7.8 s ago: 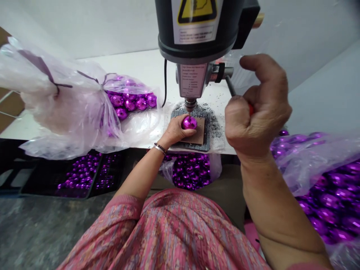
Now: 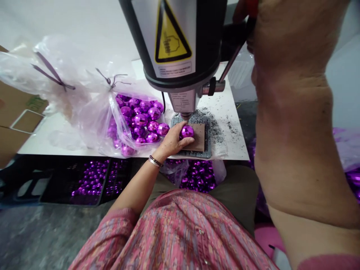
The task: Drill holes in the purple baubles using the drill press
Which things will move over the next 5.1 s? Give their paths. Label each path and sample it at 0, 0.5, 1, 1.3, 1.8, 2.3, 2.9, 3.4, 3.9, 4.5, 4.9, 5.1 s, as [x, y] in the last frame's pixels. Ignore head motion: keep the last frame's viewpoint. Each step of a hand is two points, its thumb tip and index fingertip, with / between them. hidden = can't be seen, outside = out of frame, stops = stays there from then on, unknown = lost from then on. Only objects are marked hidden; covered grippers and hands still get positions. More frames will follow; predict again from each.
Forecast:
drill press feed lever with red knob: hidden hidden hidden [232, 94] [228, 107] [225, 115] [224, 108] [239, 75] [238, 80] [229, 88] [230, 90] [229, 92]
shiny purple bauble: [187, 133] [190, 131] [191, 130] [191, 130] [191, 129] [191, 130] [191, 131] [181, 150] hidden hidden hidden hidden
left hand: [192, 139]/[188, 123] [195, 139]/[190, 125] [195, 137]/[190, 124] [195, 136]/[190, 124] [195, 136]/[190, 124] [196, 136]/[190, 125] [196, 136]/[190, 124] [189, 156]/[185, 144] [190, 169]/[185, 152] [166, 129]/[162, 127] [164, 140]/[165, 122] [168, 135]/[165, 120]

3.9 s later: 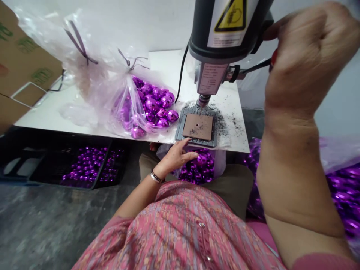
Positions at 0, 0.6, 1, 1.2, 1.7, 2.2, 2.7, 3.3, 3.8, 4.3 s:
drill press feed lever with red knob: [261, 66] [256, 69] [258, 69] [257, 70] [258, 69] [259, 70] [255, 73] [249, 89] [238, 95] [263, 64]
shiny purple bauble: [173, 116] [174, 116] [173, 121] [176, 115] [191, 118] [195, 119] [198, 120] [199, 120] [199, 120] [193, 132]
left hand: [197, 153]/[192, 140] [176, 116]/[171, 115] [172, 127]/[175, 111] [179, 121]/[176, 108] [196, 120]/[194, 113] unknown
right hand: [303, 11]/[262, 43] [291, 26]/[262, 52] [289, 29]/[259, 54] [284, 33]/[256, 58] [293, 27]/[261, 55] [295, 29]/[258, 57] [281, 52]/[249, 66] [252, 94]/[241, 78] [243, 106]/[232, 93] [296, 12]/[255, 34]

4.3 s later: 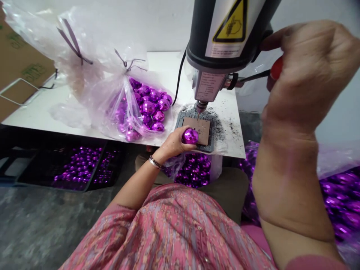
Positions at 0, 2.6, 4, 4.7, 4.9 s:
drill press feed lever with red knob: [262, 75] hidden hidden [250, 85] [252, 93]
shiny purple bauble: [157, 127] [192, 123] [195, 125] stops
left hand: [195, 147]/[193, 129] [192, 130]/[192, 118] [197, 133]/[196, 118] stops

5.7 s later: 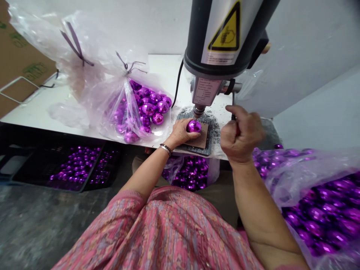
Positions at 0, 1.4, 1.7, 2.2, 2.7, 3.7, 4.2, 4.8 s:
drill press feed lever with red knob: [234, 111] [258, 83] [259, 83] [257, 83] [256, 84] [246, 108] [236, 106] [261, 78]
shiny purple bauble: [158, 119] [161, 118] [171, 122] [187, 126] [191, 127] [194, 127] [195, 127] [196, 152]
left hand: [196, 134]/[194, 121] [162, 125]/[158, 115] [173, 125]/[170, 114] [192, 126]/[191, 123] [195, 131]/[193, 121] [198, 134]/[196, 125] [199, 134]/[196, 127] [197, 160]/[198, 138]
right hand: [236, 122]/[227, 105] [291, 45]/[251, 51] [295, 42]/[250, 56] [292, 39]/[250, 65] [294, 38]/[244, 72] [242, 111]/[233, 92] [238, 121]/[226, 105] [285, 34]/[254, 41]

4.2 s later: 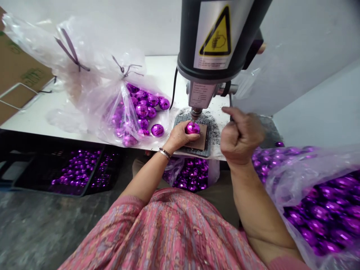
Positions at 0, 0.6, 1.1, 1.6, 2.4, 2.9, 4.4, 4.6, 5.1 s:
drill press feed lever with red knob: [232, 110] [256, 81] [252, 88] [251, 90] [252, 89] [243, 93] [251, 89] [248, 90] [249, 92]
shiny purple bauble: [193, 129] [195, 154] hidden hidden hidden hidden hidden hidden hidden
shiny purple bauble: [157, 130] [157, 130] [159, 130] [176, 130] [188, 129] [192, 130] hidden hidden hidden
shiny purple bauble: hidden hidden hidden [145, 133] [145, 133] [145, 133] [145, 133] [148, 131] [155, 128]
left hand: [197, 136]/[194, 128] [196, 162]/[196, 140] [161, 135]/[159, 128] [177, 129]/[177, 126] [193, 132]/[190, 122] [196, 137]/[192, 122] [191, 160]/[189, 139] [156, 132]/[158, 125] [159, 133]/[153, 120]
right hand: [234, 124]/[222, 108] [279, 37]/[248, 44] [280, 55]/[245, 57] [278, 62]/[241, 70] [282, 53]/[241, 75] [258, 86]/[246, 68] [274, 61]/[258, 44] [278, 64]/[257, 45] [285, 68]/[246, 61]

